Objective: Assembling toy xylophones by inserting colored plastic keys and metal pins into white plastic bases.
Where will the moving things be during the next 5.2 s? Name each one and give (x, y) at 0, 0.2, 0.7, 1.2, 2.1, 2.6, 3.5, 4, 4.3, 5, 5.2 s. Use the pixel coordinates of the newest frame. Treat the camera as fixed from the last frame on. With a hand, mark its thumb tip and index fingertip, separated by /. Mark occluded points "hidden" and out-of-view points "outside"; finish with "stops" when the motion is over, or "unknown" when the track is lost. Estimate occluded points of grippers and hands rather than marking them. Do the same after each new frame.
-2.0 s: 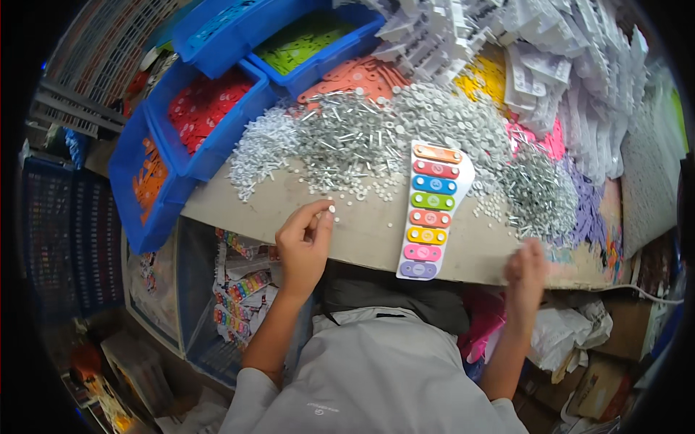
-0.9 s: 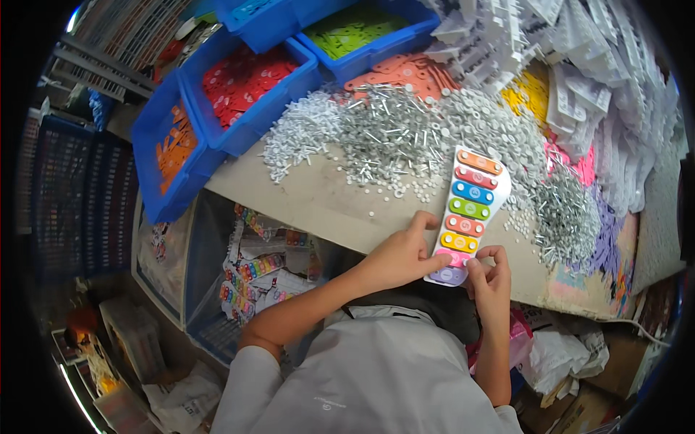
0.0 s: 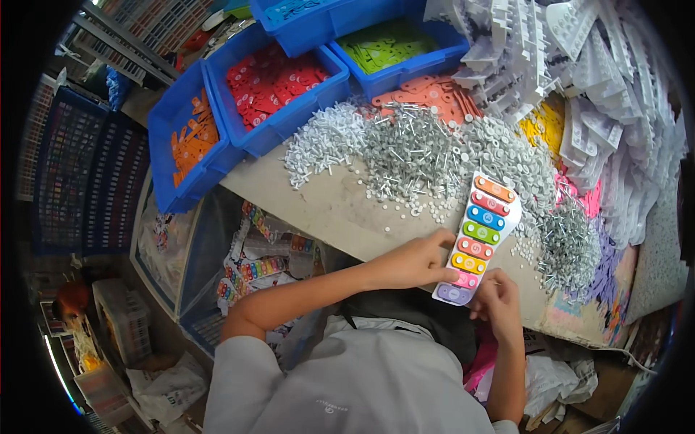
toy xylophone with rainbow keys: (479, 239) (479, 240) (479, 240) (479, 240) (479, 240) (480, 239) (354, 234) (262, 278) (275, 270) (264, 264) hidden
left hand: (451, 271)/(454, 244) (378, 193)/(378, 189) (345, 145)/(346, 140) (426, 272)/(431, 261) (437, 293)/(440, 289) (450, 294)/(442, 258) (377, 308)/(346, 246) (284, 275)/(282, 280) (290, 292)/(274, 292) (249, 269)/(245, 266) (291, 244)/(290, 240)
right hand: (490, 278)/(486, 281) (568, 290)/(570, 289) (576, 299)/(577, 299) (577, 302)/(581, 300) (465, 298)/(473, 299) (466, 295)/(477, 290) (400, 313)/(401, 302) (392, 300)/(388, 288) (398, 296)/(398, 286) (407, 289)/(407, 283) (406, 285)/(409, 284)

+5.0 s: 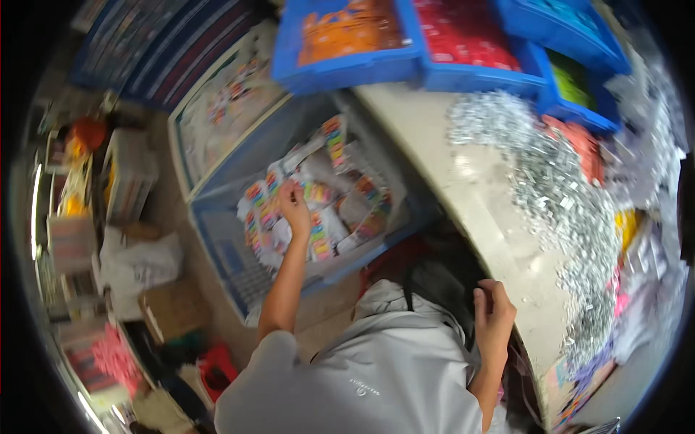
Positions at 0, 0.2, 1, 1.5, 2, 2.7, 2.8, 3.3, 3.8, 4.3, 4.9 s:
white plastic xylophone base: hidden hidden (660, 173) (671, 233) (536, 316) (548, 278) stops
left hand: (298, 191)/(294, 187) (402, 193)/(404, 190) (507, 263)/(511, 260) (509, 249)/(513, 245) (496, 319)/(516, 306) (543, 277)/(557, 252) (545, 273)/(559, 243) (541, 216)/(547, 218) (548, 214)/(555, 213) (571, 240)/(575, 234) (573, 241)/(575, 240)
right hand: (478, 289)/(481, 284) (482, 286)/(485, 286) (643, 190)/(655, 186) (655, 252)/(660, 255) (557, 302)/(551, 285) (579, 289)/(582, 290) (578, 288)/(582, 289) (581, 291)/(585, 291) (579, 291)/(583, 290) (583, 286)/(587, 286) (566, 263)/(570, 263)

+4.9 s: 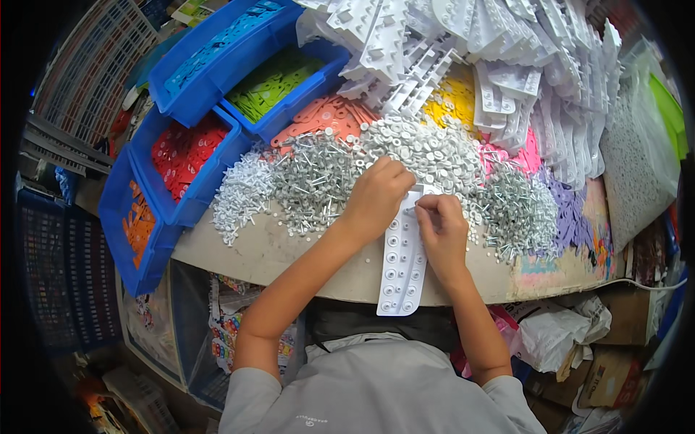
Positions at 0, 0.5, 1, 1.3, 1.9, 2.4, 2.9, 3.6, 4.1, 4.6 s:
left hand: (408, 187)/(408, 184) (406, 196)/(411, 189) (351, 187)/(347, 185) (354, 213)/(351, 211) (385, 214)/(386, 201) (405, 223)/(408, 220) (389, 215)/(397, 205) (353, 204)/(355, 199) (396, 235)/(397, 225) (403, 255)/(406, 252)
right hand: (421, 210)/(425, 206) (417, 213)/(420, 209) (417, 217)/(417, 212) (483, 208)/(486, 201) (484, 207)/(486, 202) (476, 221)/(474, 216) (417, 242)/(424, 225) (474, 220)/(471, 211) (488, 210)/(487, 206) (459, 245)/(450, 232)

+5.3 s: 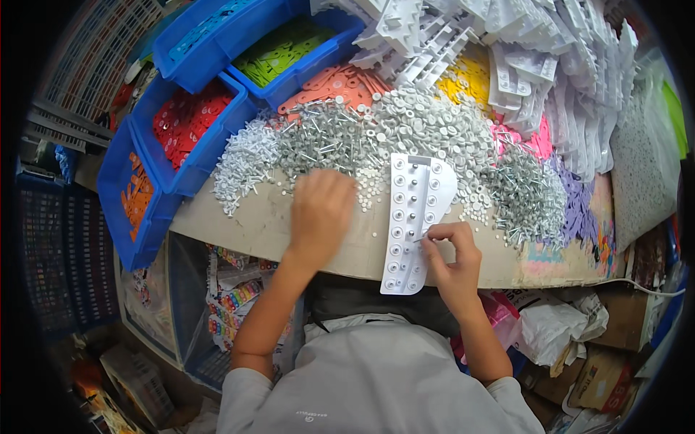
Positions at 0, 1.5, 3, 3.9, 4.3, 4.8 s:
left hand: (359, 199)/(355, 192) (405, 265)/(410, 259) (372, 197)/(374, 188) (386, 155)/(385, 149) (402, 164)/(398, 161) (381, 148)/(376, 143)
right hand: (430, 242)/(435, 236) (505, 198)/(506, 191) (452, 221)/(458, 217) (452, 172)/(452, 166) (439, 169)/(443, 164) (440, 172)/(443, 166)

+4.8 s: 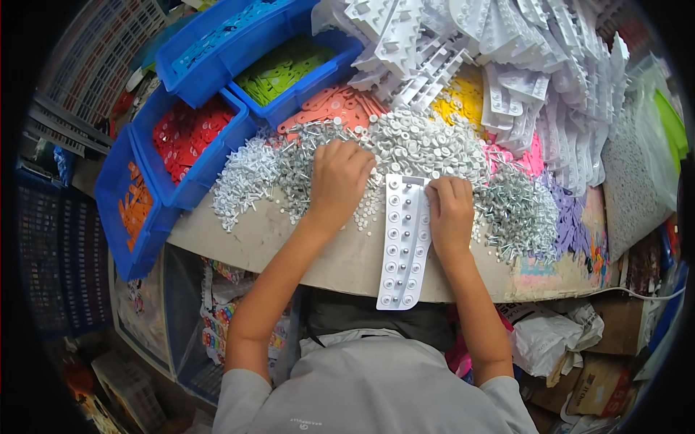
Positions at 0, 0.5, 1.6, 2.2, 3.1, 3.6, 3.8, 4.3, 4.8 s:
left hand: (377, 167)/(372, 163) (373, 174)/(373, 167) (399, 201)/(394, 195) (367, 161)/(365, 157) (355, 187)/(355, 181) (384, 211)/(383, 207) (391, 216)/(390, 213) (369, 202)/(368, 197) (359, 195)/(361, 189)
right hand: (434, 191)/(436, 185) (460, 215)/(462, 211) (431, 205)/(432, 201) (432, 208)/(432, 201) (445, 224)/(451, 218) (429, 223)/(432, 218) (425, 222)/(429, 216) (430, 224)/(432, 219) (454, 224)/(456, 219)

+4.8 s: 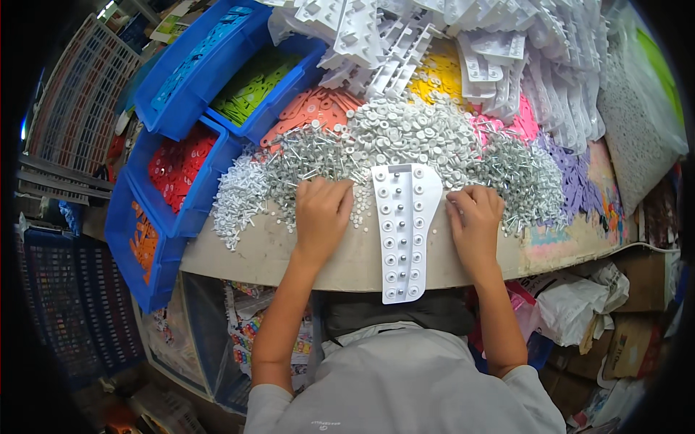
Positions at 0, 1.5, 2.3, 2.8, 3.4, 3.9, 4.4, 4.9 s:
left hand: (350, 193)/(351, 187) (386, 228)/(384, 222) (358, 158)/(358, 153) (387, 245)/(387, 239) stops
right hand: (453, 206)/(454, 200) (443, 215)/(447, 208) (451, 209)/(457, 208) (427, 241)/(429, 234) (424, 238)/(429, 235) (422, 241)/(424, 236) (422, 238)/(427, 236) (423, 234)/(427, 232)

